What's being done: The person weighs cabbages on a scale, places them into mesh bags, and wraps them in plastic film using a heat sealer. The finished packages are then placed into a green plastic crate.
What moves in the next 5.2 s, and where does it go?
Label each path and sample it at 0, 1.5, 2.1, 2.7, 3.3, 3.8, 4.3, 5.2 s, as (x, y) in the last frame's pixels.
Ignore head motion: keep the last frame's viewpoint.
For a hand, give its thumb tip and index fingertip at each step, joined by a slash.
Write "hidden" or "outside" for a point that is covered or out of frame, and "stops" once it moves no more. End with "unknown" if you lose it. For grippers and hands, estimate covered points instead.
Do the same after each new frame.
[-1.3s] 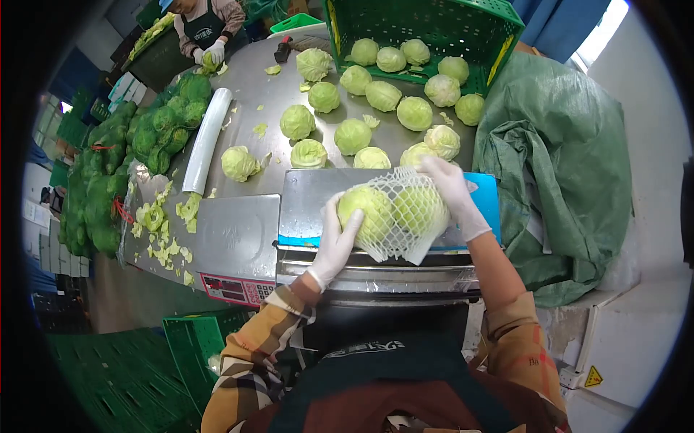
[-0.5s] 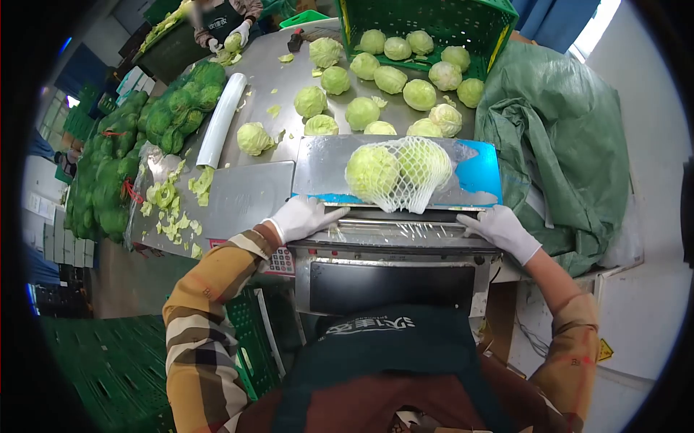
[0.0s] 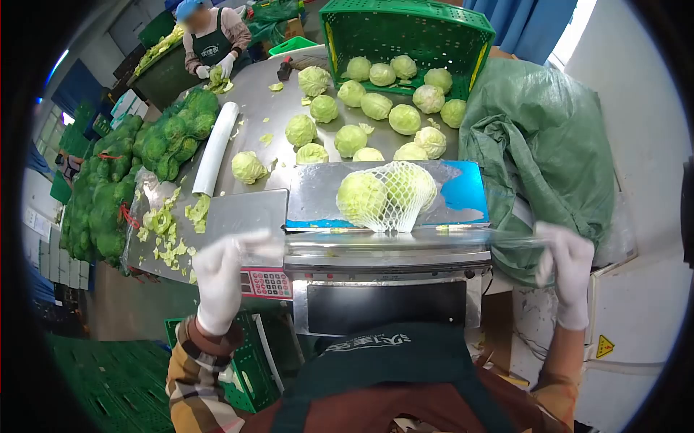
pair of cabbages in white mesh: (386, 195) (387, 314) (367, 312) (325, 329) (300, 380) (275, 347) (283, 327) (299, 303)
clear plastic film sheet: (396, 242) (397, 300) (373, 310) (324, 330) hidden hidden hidden hidden
left hand: (248, 233)/(273, 228) (340, 302)/(353, 313) (283, 300)/(288, 309) (284, 305)/(287, 309) (288, 347)/(310, 335) (250, 344)/(271, 334) (269, 323)/(290, 312) (270, 319)/(303, 308)
right hand: (539, 230)/(524, 230) (441, 305)/(437, 313) (455, 284)/(451, 288) (327, 300)/(328, 302) (283, 400)/(255, 392) (263, 308)/(261, 297) (275, 291)/(272, 273) (335, 278)/(328, 263)

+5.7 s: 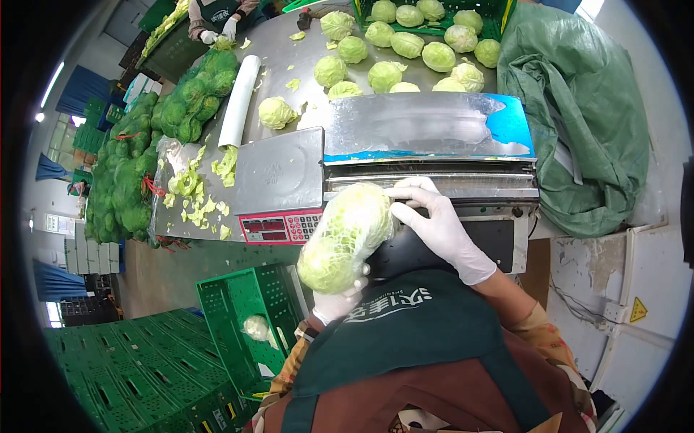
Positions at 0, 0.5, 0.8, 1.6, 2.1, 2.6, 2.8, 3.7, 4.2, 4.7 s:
pair of cabbages in white mesh: (345, 237) (346, 258) (282, 285) (235, 287) (235, 289) (235, 289) (234, 287) (207, 275) (292, 225) (377, 214)
film-wrapped single cabbage: (256, 327) (256, 327) (256, 327) (256, 327) (254, 327) (232, 310) stops
left hand: (315, 255)/(356, 249) (322, 297)/(334, 252) (268, 316)/(285, 288) (239, 282)/(242, 291) (254, 319)/(244, 334) (231, 304)/(226, 320) (235, 287)/(231, 303) (234, 302)/(208, 283) (324, 271)/(266, 239) (386, 276)/(355, 220)
right hand: (395, 208)/(387, 195) (368, 207)/(363, 204) (303, 239)/(295, 230) (276, 276)/(288, 278) (260, 279)/(270, 281) (262, 279)/(271, 281) (267, 274)/(275, 277) (208, 285)/(193, 274) (308, 238)/(310, 231) (564, 217)/(559, 217)

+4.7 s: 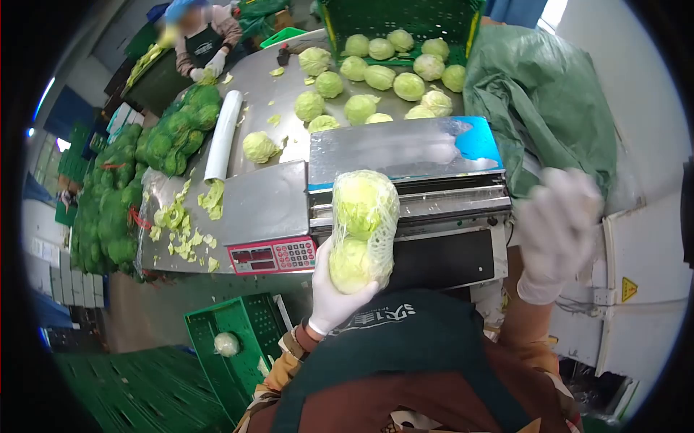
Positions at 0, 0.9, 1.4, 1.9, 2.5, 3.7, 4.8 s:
pair of cabbages in white mesh: (362, 231) (424, 252) (444, 266) (427, 196) (404, 138) (398, 137) (398, 137)
white foam mesh sleeve: hidden (537, 167) (537, 167) (537, 167) (537, 167) (554, 165) (467, 202)
left hand: (376, 284)/(343, 237) (417, 298)/(413, 242) (423, 305)/(434, 249) (419, 239)/(419, 180) (373, 162)/(394, 116) (478, 177)/(476, 143) (423, 147)/(448, 147)
right hand: (519, 200)/(514, 200) (473, 238)/(470, 240) (618, 275)/(616, 275) (579, 281)/(581, 282) (530, 186)/(528, 185) (558, 162)/(556, 162) (484, 163)/(468, 168)

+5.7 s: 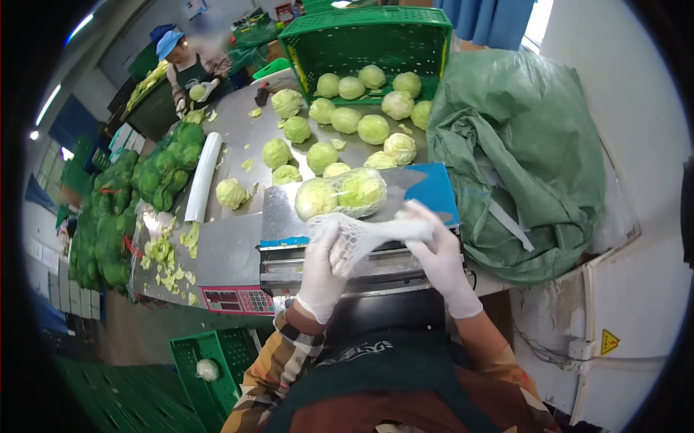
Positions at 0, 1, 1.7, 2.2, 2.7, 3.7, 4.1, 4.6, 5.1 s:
pair of cabbages in white mesh: (340, 195) (340, 195) (340, 195) (340, 195) (340, 195) (340, 195) (340, 195) (340, 195) (317, 190)
white foam mesh sleeve: (510, 225) (510, 221) (379, 368) (393, 361) (375, 334) (429, 275) (347, 278) (357, 210) (319, 193)
left hand: (333, 225)/(344, 219) (360, 247)/(371, 248) (382, 262)/(396, 238) (384, 270)/(394, 238) (345, 259)/(370, 258) (378, 296)/(403, 298) (288, 229)/(310, 226) (312, 216)/(303, 212) (305, 199)/(316, 186)
right hand: (410, 239)/(415, 206) (529, 246)/(538, 234) (394, 292)/(400, 272) (391, 273)/(393, 270) (394, 258)/(394, 258) (439, 234)/(427, 238) (397, 295)/(393, 307) (411, 173)/(402, 182) (370, 183)/(353, 162)

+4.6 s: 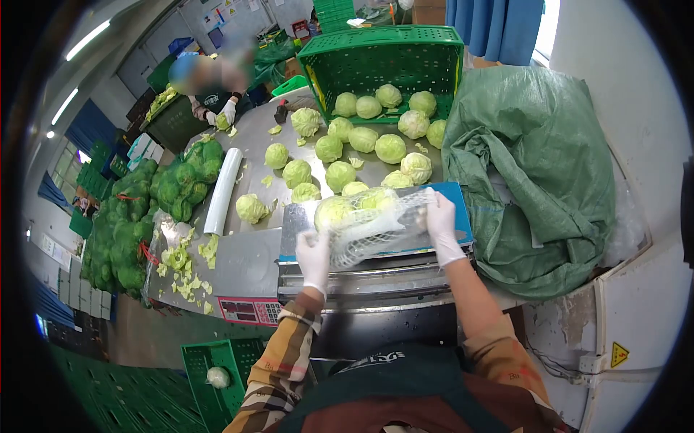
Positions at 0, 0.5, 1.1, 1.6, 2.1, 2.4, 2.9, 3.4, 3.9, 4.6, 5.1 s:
pair of cabbages in white mesh: (357, 210) (336, 207) (334, 233) (326, 223) (360, 258) (393, 273) (394, 206) (363, 224) (365, 218) stops
white foam mesh sleeve: (374, 227) (338, 210) (311, 260) (311, 229) (355, 246) (390, 265) (394, 205) (359, 224) (363, 218) stops
clear plastic film sheet: hidden hidden hidden hidden hidden hidden hidden hidden (371, 276) (351, 283) (364, 221)
left hand: (331, 232)/(322, 228) (325, 216)/(335, 204) (323, 231)/(340, 218) (339, 227)/(354, 215) (345, 243)/(365, 231) (360, 236)/(378, 225) (356, 220)/(387, 214) (298, 204)/(322, 216) (295, 279)/(310, 265) (257, 287)/(271, 282) (334, 240)/(327, 193)
right hand: (426, 192)/(417, 200) (387, 201)/(371, 181) (316, 276)/(330, 272) (307, 185)/(296, 209) (355, 173)/(345, 189) (369, 189)/(373, 198) (439, 161)/(415, 157) (394, 204)/(396, 197) (469, 262)/(444, 252) (483, 283)/(477, 280) (402, 236)/(401, 183)

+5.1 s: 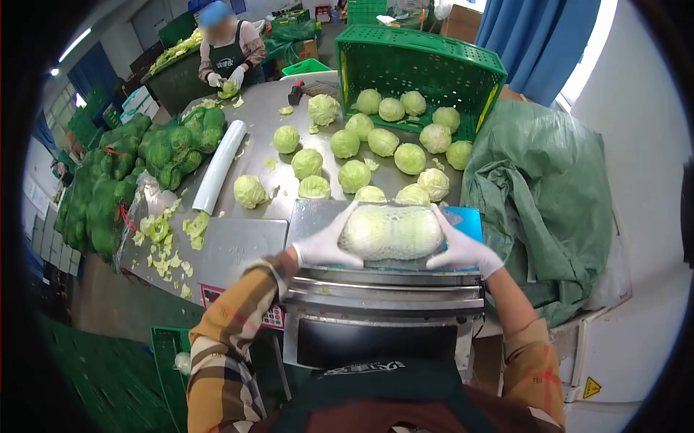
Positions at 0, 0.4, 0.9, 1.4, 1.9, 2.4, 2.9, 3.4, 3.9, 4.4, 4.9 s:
pair of cabbages in white mesh: (391, 232) (394, 245) (380, 352) (379, 342) (343, 351) (321, 391) (211, 368) hidden hidden hidden hidden
white foam mesh sleeve: (391, 232) (394, 245) (380, 352) (379, 342) (343, 351) (321, 390) (211, 368) hidden hidden hidden hidden
green cabbage: (355, 175) (355, 175) (355, 175) (355, 175) (355, 175) (355, 175) (355, 175) (355, 175) (355, 175) (302, 161) (228, 230)
clear plastic film sheet: (391, 236) (394, 249) (387, 342) (381, 343) (343, 352) (316, 393) (209, 368) hidden hidden hidden hidden
left hand: (357, 252)/(355, 198) (365, 267)/(355, 221) (337, 329)/(353, 346) (305, 345)/(309, 353) (279, 330)/(284, 335) (299, 367)/(318, 353) (198, 377)/(206, 368) (178, 281)/(171, 280) (343, 182)/(335, 155) (306, 175)/(301, 149) (231, 235)/(209, 218)
right hand: (429, 259)/(434, 204) (431, 259)/(434, 225) (426, 344)/(418, 365) (455, 334)/(450, 335) (387, 324)/(387, 324) (311, 378)/(314, 372) (299, 323)/(295, 328) (400, 277)/(391, 283) (452, 246)/(443, 249) (525, 242)/(524, 242) (533, 269)/(537, 266)

